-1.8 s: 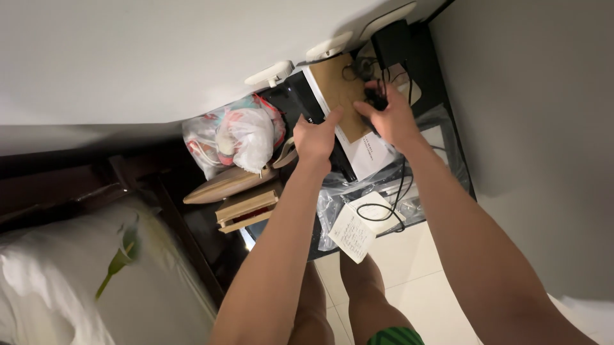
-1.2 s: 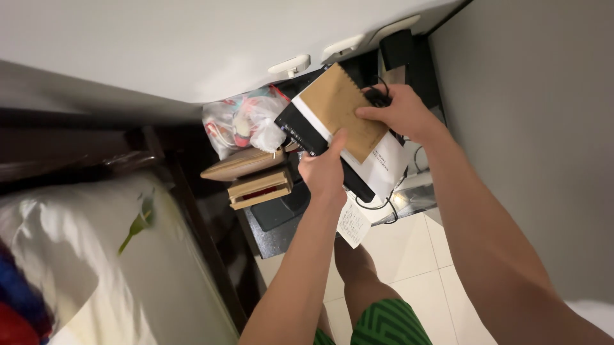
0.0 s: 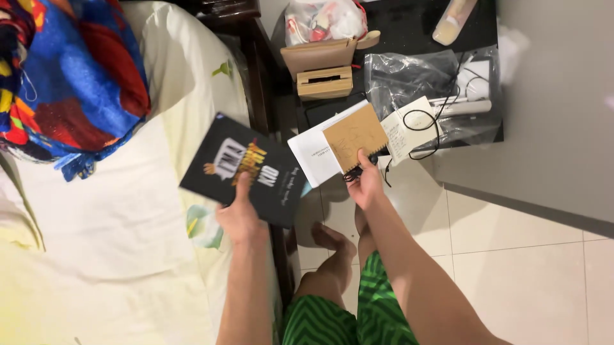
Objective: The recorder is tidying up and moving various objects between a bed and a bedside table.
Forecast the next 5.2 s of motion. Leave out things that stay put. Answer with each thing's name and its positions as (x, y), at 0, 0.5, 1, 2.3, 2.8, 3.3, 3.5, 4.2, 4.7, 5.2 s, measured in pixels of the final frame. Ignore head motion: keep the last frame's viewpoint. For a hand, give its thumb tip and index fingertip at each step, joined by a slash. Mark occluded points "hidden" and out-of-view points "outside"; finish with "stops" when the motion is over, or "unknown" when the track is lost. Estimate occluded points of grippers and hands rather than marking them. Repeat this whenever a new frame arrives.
black paperback book: (245, 171) (180, 172) (185, 186) (188, 179) (181, 181) (182, 179) (185, 174) (192, 164) (193, 166) (195, 168)
brown spiral notebook with white paper: (343, 141) (321, 155) (331, 134) (318, 123) stops
tangled black cable bundle: (357, 172) (327, 179) (350, 160) (342, 156) (404, 32) (379, 76) (388, 83) (384, 46) (372, 47) (363, 67)
light blue paper note: (306, 190) (254, 171) (258, 190) (259, 183) (254, 187) (253, 188) (255, 183) (262, 168) stops
left hand: (245, 174)/(238, 170) (177, 180)/(177, 174) (176, 195)/(182, 187) (181, 188)/(181, 182) (175, 189)/(173, 182) (179, 183)/(175, 174) (181, 177)/(177, 169) (186, 169)/(182, 161) stops
right hand: (361, 150)/(357, 147) (327, 167)/(335, 163) (343, 142)/(343, 146) (342, 143)/(343, 144) (399, 14)/(398, 19) (384, 71)/(380, 76) (387, 80)/(387, 87) (380, 49)/(385, 53) (386, 27)/(381, 34) (363, 46)/(358, 61)

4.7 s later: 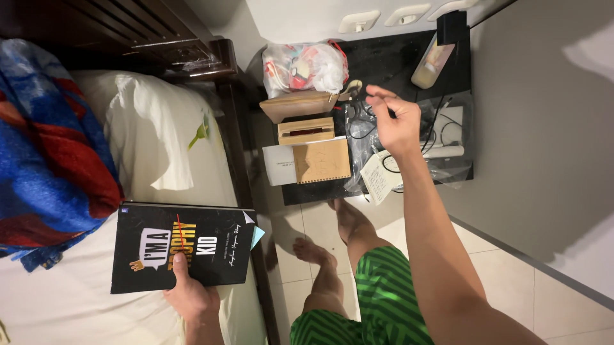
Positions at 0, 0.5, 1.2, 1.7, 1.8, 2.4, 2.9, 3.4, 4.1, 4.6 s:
black paperback book: (183, 246) (186, 250) (191, 250) (176, 252) (176, 249) outside outside outside outside outside
tangled black cable bundle: (361, 115) (347, 119) (347, 124) (347, 124) hidden hidden hidden hidden hidden hidden
light blue paper note: (257, 236) (259, 238) (265, 238) (254, 243) (254, 239) outside outside outside outside outside
left hand: (179, 256)/(172, 245) (180, 257)/(173, 245) (187, 260)/(180, 249) (173, 263)/(168, 253) (170, 266)/(166, 257) outside outside outside outside outside
right hand: (374, 99)/(369, 103) (346, 100)/(341, 114) (344, 111)/(363, 99) (345, 125)/(348, 115) (344, 118)/(351, 108) (317, 288)/(342, 302) outside outside outside outside

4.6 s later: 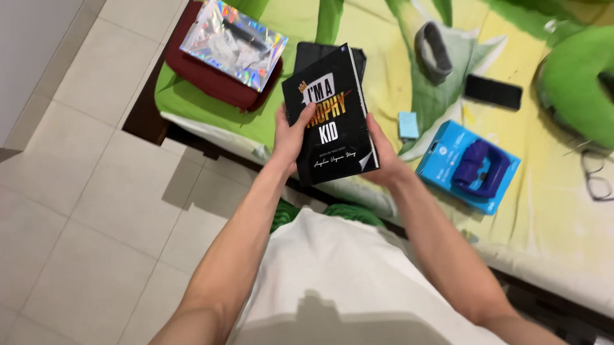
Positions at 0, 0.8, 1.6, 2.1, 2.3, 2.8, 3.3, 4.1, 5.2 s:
black paperback book: (329, 115) (285, 63) (301, 74) (282, 84) (293, 102) (330, 92) (320, 63) (244, 44) (244, 44)
holographic zip pouch: (234, 45) (234, 45) (234, 45) (234, 45) (234, 45) (263, 65) (230, 66) (224, 58) (231, 35)
left hand: (308, 106)/(298, 98) (251, 50)/(287, 70) (296, 79)/(311, 53) (264, 74)/(295, 81) (274, 92)/(290, 89) (246, 48)/(219, 17) (216, 56)/(220, 57) (218, 54)/(209, 39) (376, 173)/(389, 168)
right hand: (362, 124)/(342, 119) (329, 90)/(324, 85) (314, 92)/(316, 84) (320, 99)/(318, 93) (309, 108)/(311, 106) (336, 104)/(341, 101) (335, 71)/(339, 74) (289, 53)/(292, 54) (426, 225)/(429, 217)

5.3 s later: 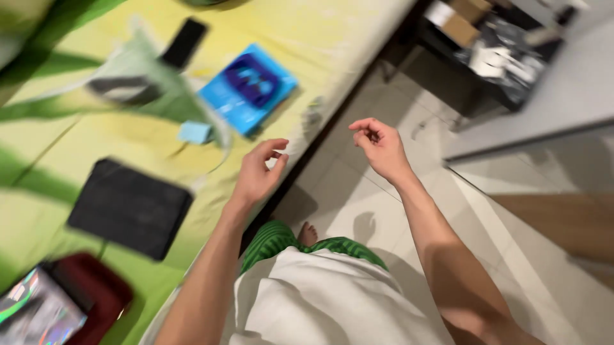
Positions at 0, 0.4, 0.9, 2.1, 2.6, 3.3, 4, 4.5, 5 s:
translucent plastic case: hidden hidden (514, 5) (514, 5) (514, 5) (530, 12) outside outside outside
left hand: (285, 155)/(286, 141) (383, 59)/(384, 56) outside outside outside outside outside outside outside
right hand: (358, 134)/(352, 129) (464, 69)/(460, 66) outside outside (500, 8)/(506, 15) (507, 18)/(525, 22) outside outside outside

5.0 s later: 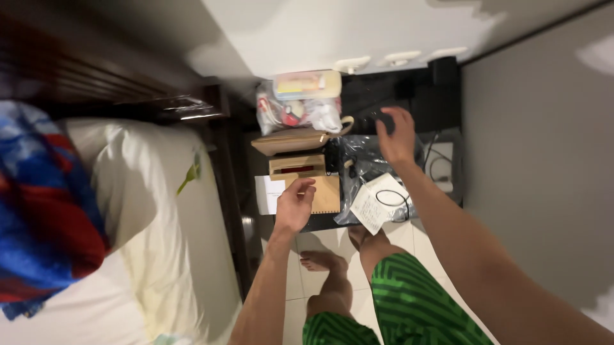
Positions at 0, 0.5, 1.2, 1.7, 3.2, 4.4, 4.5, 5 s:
small blue notepad with pens: (380, 201) (387, 177) (361, 190) (375, 175) hidden hidden hidden hidden
small black case: (380, 122) (407, 149) (410, 152) (411, 144) hidden hidden hidden hidden
left hand: (312, 189)/(313, 182) (344, 198)/(337, 186) (329, 183)/(303, 193) (348, 175)/(308, 174) outside outside outside outside
right hand: (378, 125)/(383, 112) (384, 163)/(400, 145) (379, 160)/(417, 160) (392, 144)/(410, 137) outside outside outside outside

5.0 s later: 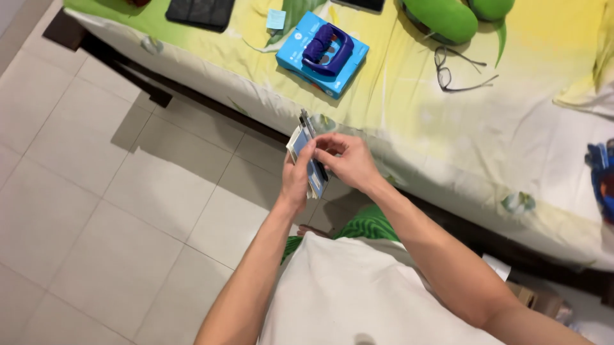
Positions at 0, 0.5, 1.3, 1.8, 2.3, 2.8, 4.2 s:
light blue paper note: (275, 19) (275, 19) (275, 19) (282, 14) (294, 35) (294, 35) (285, 23)
small blue notepad with pens: (308, 156) (276, 89) (245, 4) outside outside outside outside
left hand: (310, 144)/(318, 139) (275, 77)/(284, 80) (259, 7)/(265, 16) outside (282, 9)/outside (286, 18)/outside (283, 11)/(287, 17)
right hand: (317, 153)/(314, 146) (286, 98)/(289, 94) (258, 2)/outside (258, 0)/outside (306, 6)/(319, 6) outside (278, 8)/outside

